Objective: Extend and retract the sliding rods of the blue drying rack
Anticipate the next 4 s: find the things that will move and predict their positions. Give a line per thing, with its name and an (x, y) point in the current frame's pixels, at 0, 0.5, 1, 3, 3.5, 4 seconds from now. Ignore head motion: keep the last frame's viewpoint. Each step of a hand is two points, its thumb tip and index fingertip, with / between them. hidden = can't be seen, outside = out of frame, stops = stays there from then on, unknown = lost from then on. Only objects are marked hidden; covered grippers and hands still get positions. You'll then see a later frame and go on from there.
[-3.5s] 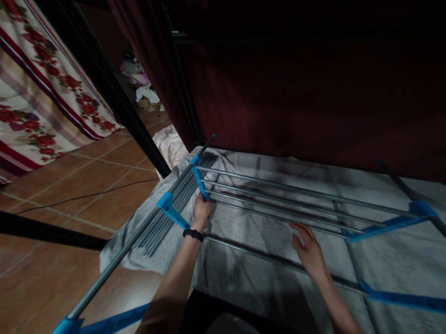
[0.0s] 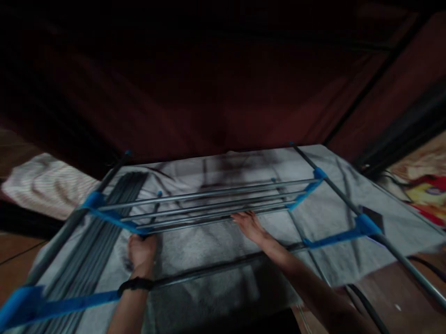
blue and metal drying rack: (223, 227) (225, 228) (220, 232) (225, 219) (226, 222) (229, 219)
right hand: (237, 221)/(231, 220) (242, 223)/(230, 219) (235, 221)/(228, 220) (250, 222)/(244, 215) (293, 218)/(291, 206) (291, 215)/(287, 209)

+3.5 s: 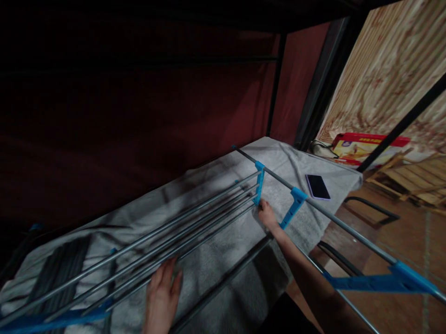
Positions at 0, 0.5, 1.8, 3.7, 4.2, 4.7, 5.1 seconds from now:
left hand: (177, 275)/(179, 259) (188, 254)/(191, 246) (187, 256)/(191, 250) unknown
right hand: (262, 210)/(258, 200) (260, 208)/(256, 204) (254, 208)/(253, 206) (255, 207)/(253, 205) (254, 208)/(252, 206) (258, 197)/(261, 184) (254, 179)/(254, 168)

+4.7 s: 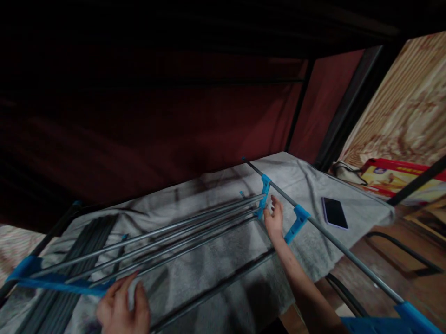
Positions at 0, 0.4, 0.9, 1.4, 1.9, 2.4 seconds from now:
right hand: (265, 209)/(270, 197) (263, 191)/(264, 180) stops

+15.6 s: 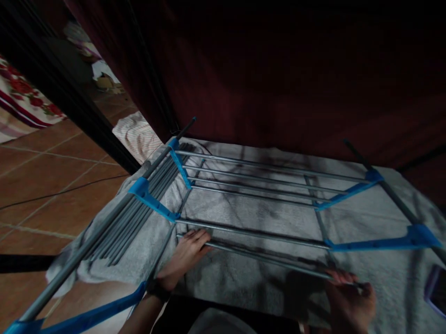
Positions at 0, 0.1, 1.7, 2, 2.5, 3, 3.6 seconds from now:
loose gray metal rod: (268, 260) (269, 259) (251, 249) (252, 253) (251, 255) (254, 252) (277, 228)
left hand: (210, 245)/(210, 244) (205, 241)/(205, 239) (210, 244)/(208, 239) (234, 255)/(240, 250) (249, 258)/(250, 253) (239, 249)/(243, 251) (262, 247)/(266, 228)
right hand: (369, 281)/(354, 285) (372, 284)/(359, 287) (353, 264)/(352, 274) (348, 266)/(334, 266) (307, 250)/(307, 258) (259, 257)/(257, 253) (273, 244)/(261, 228)

